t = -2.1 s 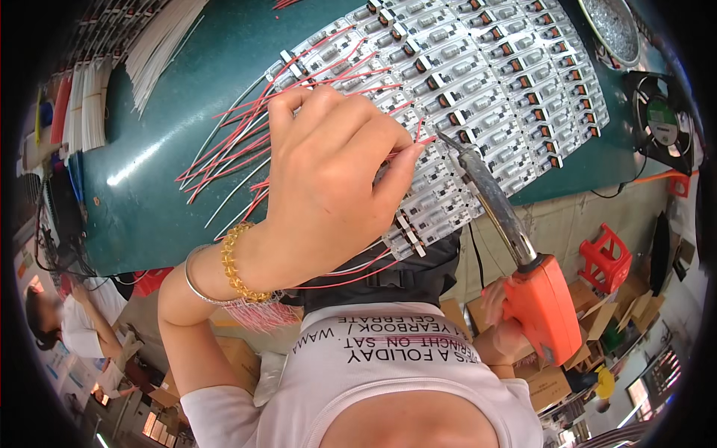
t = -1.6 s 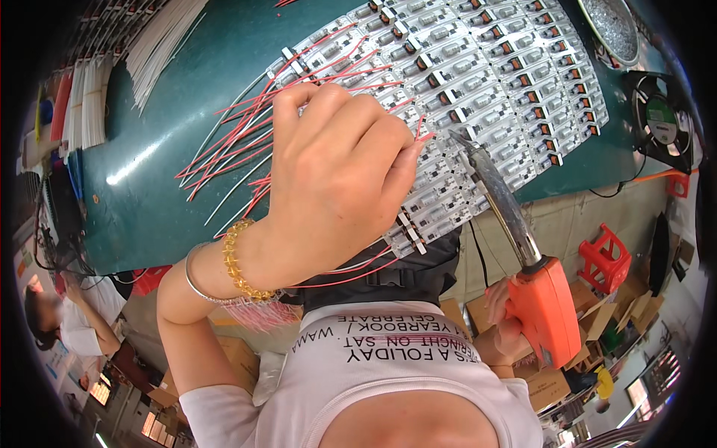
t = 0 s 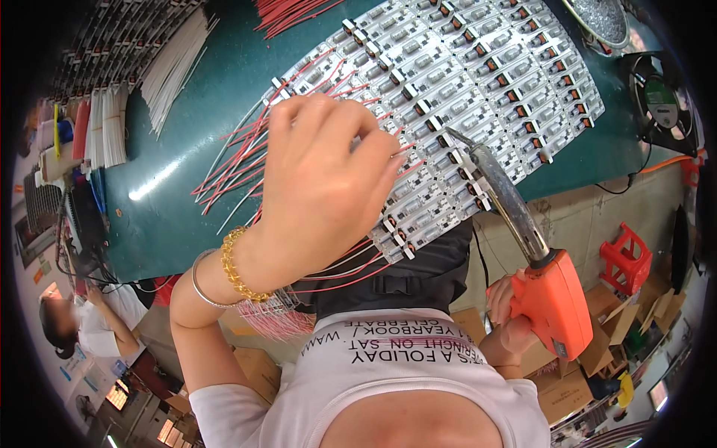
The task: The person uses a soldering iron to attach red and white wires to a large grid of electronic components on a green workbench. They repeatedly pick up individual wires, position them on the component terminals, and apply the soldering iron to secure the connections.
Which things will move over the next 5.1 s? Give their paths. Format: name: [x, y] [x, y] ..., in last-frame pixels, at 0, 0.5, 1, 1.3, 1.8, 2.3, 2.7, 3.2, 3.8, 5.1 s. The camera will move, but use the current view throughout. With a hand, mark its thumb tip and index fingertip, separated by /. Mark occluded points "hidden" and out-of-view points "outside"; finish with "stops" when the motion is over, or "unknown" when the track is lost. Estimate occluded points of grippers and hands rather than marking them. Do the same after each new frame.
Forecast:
orange soldering gun: [543, 269] [551, 255] [554, 259] [553, 296] [535, 291] [536, 290] [541, 310] [539, 310] [550, 322] [550, 327]
small bunch of red wires: hidden hidden outside [394, 165] [408, 183] [407, 183] [403, 209] [415, 209] [429, 210] [439, 229]
left hand: [384, 159]/[388, 150] outside outside [373, 173]/[360, 169] [398, 188]/[388, 190] [398, 186]/[388, 191] [400, 205]/[393, 211] unknown
right hand: [503, 343]/[513, 265] [523, 314]/[531, 255] [524, 320]/[527, 253] [513, 359]/[522, 280] [505, 333]/[491, 323] [493, 329]/[487, 308] [502, 365]/[513, 293] [488, 359]/[510, 303] [492, 363]/[513, 303] [517, 381]/[518, 322]

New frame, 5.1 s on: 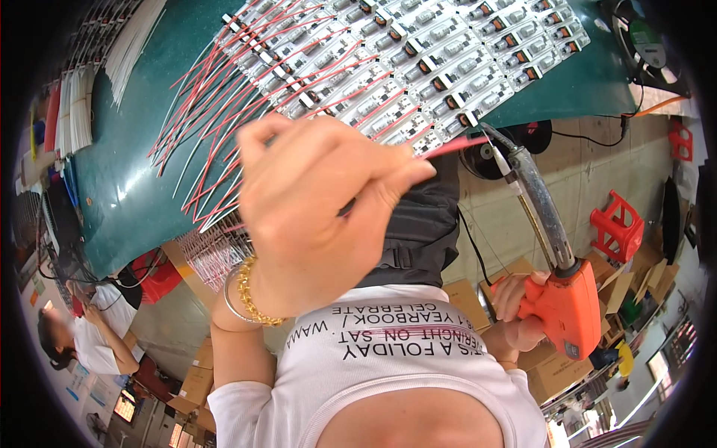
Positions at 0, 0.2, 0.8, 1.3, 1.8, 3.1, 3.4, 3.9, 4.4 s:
orange soldering gun: [566, 280] [563, 277] [550, 282] [594, 237] [592, 180] [491, 56] [485, 49] [498, 56] [511, 89]
small bunch of red wires: [426, 156] [409, 159] [423, 156] [305, 0] hidden hidden hidden hidden hidden
left hand: [389, 164]/[387, 168] [394, 168]/[389, 178] [399, 165]/[398, 176] [306, 15]/[295, 17] [162, 15]/[160, 10] [255, 13]/[241, 27] [253, 12]/[241, 23] [253, 11]/[242, 21] [262, 26]/[244, 27]
right hand: [536, 347]/[528, 277] [532, 326]/[517, 288] [520, 329]/[510, 298] [560, 309]/[552, 229] [566, 257]/[557, 182] [471, 170]/[493, 118] [480, 172]/[482, 126] [493, 215]/[487, 119] [485, 207]/[497, 147]

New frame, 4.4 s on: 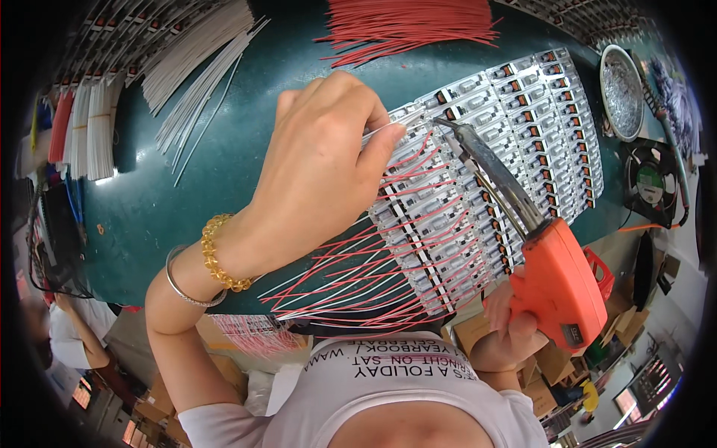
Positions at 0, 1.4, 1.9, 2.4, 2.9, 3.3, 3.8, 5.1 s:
orange soldering gun: [544, 237] [541, 250] [543, 253] [541, 253] [541, 270] [528, 269] [548, 273] [541, 280]
small bunch of white wires: [370, 134] [389, 156] [390, 157] [391, 156] [391, 171] [392, 172] [387, 172] [403, 184]
left hand: [386, 134]/[371, 129] [408, 150]/[390, 157] [408, 151]/[391, 158] [407, 150]/[392, 158] [404, 164]/[399, 164] [404, 164]/[398, 167] [404, 154]/[399, 156] [419, 175]/[411, 185]
right hand: [515, 321]/[520, 263] [513, 328]/[516, 269] [494, 321]/[515, 273] [512, 330]/[516, 263] [521, 341]/[515, 274] [491, 317]/[489, 309] [525, 351]/[523, 275] [516, 347]/[513, 288]

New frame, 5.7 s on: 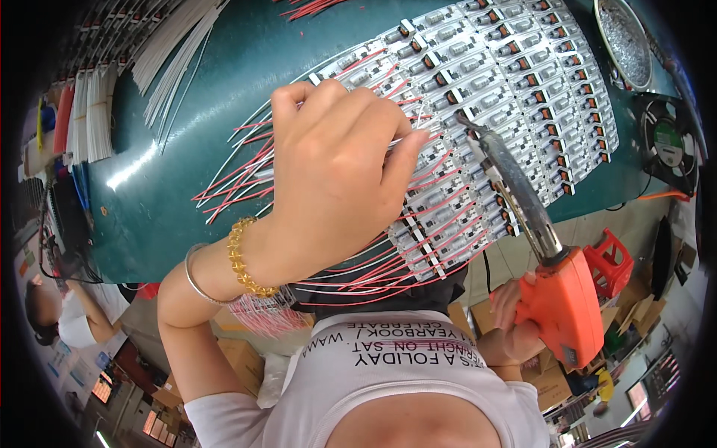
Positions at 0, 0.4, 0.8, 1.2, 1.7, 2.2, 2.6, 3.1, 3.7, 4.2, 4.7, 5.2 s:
orange soldering gun: [556, 267] [548, 258] [551, 262] [541, 252] [566, 267] [541, 267] [549, 271] [558, 290] [538, 277] [553, 286] [535, 286] [552, 292]
small bunch of white wires: [394, 142] [391, 143] [391, 142] [389, 142] [383, 138] [398, 152] [399, 151] [436, 160] [442, 156] [439, 158] [445, 174] [447, 174]
left hand: [408, 135]/[396, 142] [407, 133]/[395, 140] [405, 132]/[393, 139] [406, 132]/[393, 139] [407, 135]/[395, 137] [415, 145]/[404, 149] [415, 146]/[403, 148] [426, 163]/[420, 167] [428, 157]/[421, 164] [428, 157]/[423, 164] [432, 177]/[429, 179] [431, 176]/[428, 179]
right hand: [511, 334]/[525, 269] [508, 317]/[499, 310] [504, 320]/[502, 291] [503, 324]/[522, 262] [531, 341]/[529, 259] [506, 316]/[497, 304] [512, 343]/[522, 266] [518, 354]/[527, 280] [503, 324]/[494, 317] [521, 366]/[527, 287] [496, 330]/[499, 308] [515, 357]/[525, 283]

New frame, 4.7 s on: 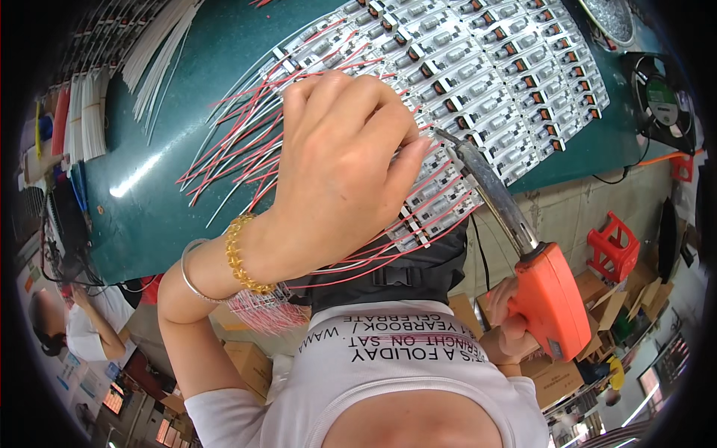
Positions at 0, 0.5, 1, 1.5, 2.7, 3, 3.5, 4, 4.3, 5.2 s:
orange soldering gun: [537, 262] [554, 265] [537, 271] [556, 266] [579, 245] [580, 277] [549, 279] [556, 287] [573, 294] [556, 298]
small bunch of white wires: [420, 137] [422, 136] [433, 147] [435, 145] hidden hidden hidden hidden hidden hidden
small bunch of white wires: hidden hidden hidden hidden [180, 32] [377, 161] [432, 176] [432, 176] [414, 216] [396, 225]
left hand: [408, 142]/[402, 142] [407, 142]/[401, 142] [418, 151]/[413, 150] [418, 154]/[418, 148] [178, 43]/[174, 41] [364, 158]/[353, 158] [415, 175]/[413, 179] [416, 174]/[416, 179] [406, 205]/[405, 209] [397, 215]/[394, 219]
right hand: [497, 312]/[499, 288] [519, 338]/[524, 257] [508, 317]/[494, 305] [529, 335]/[525, 269] [548, 310]/[546, 249] [538, 333]/[543, 269] [511, 328]/[512, 295] [518, 360]/[520, 287] [526, 355]/[517, 303] [529, 364]/[530, 289]

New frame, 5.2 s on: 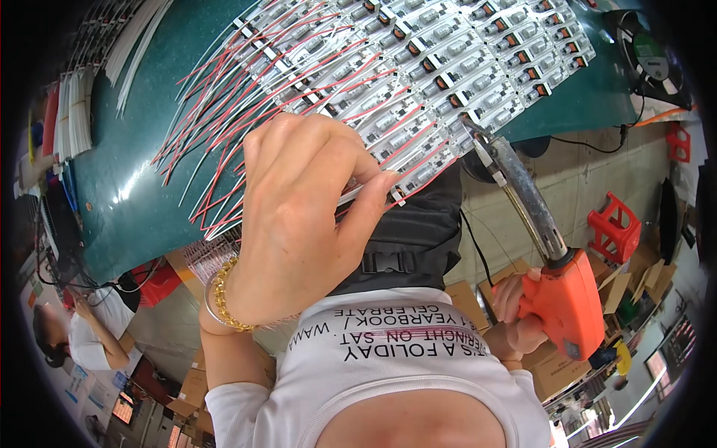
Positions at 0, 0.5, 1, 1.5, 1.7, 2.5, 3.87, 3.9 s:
orange soldering gun: [560, 269] [558, 285] [556, 287] [565, 261] [572, 236] [543, 25] [563, 30] [564, 31]
small bunch of white wires: [364, 187] [406, 175] [406, 176] [360, 183] [157, 127] outside stops
left hand: [366, 177]/[359, 179] [400, 169]/[401, 171] [400, 168]/[398, 170] [345, 183]/[331, 182] [162, 136]/[156, 137] outside stops
right hand: [535, 347]/[530, 261] [514, 339]/[517, 301] [506, 348]/[523, 282] [530, 334]/[535, 251] [542, 312]/[539, 227] [555, 107]/[545, 77] [587, 106]/[569, 81] [588, 110]/[570, 83]

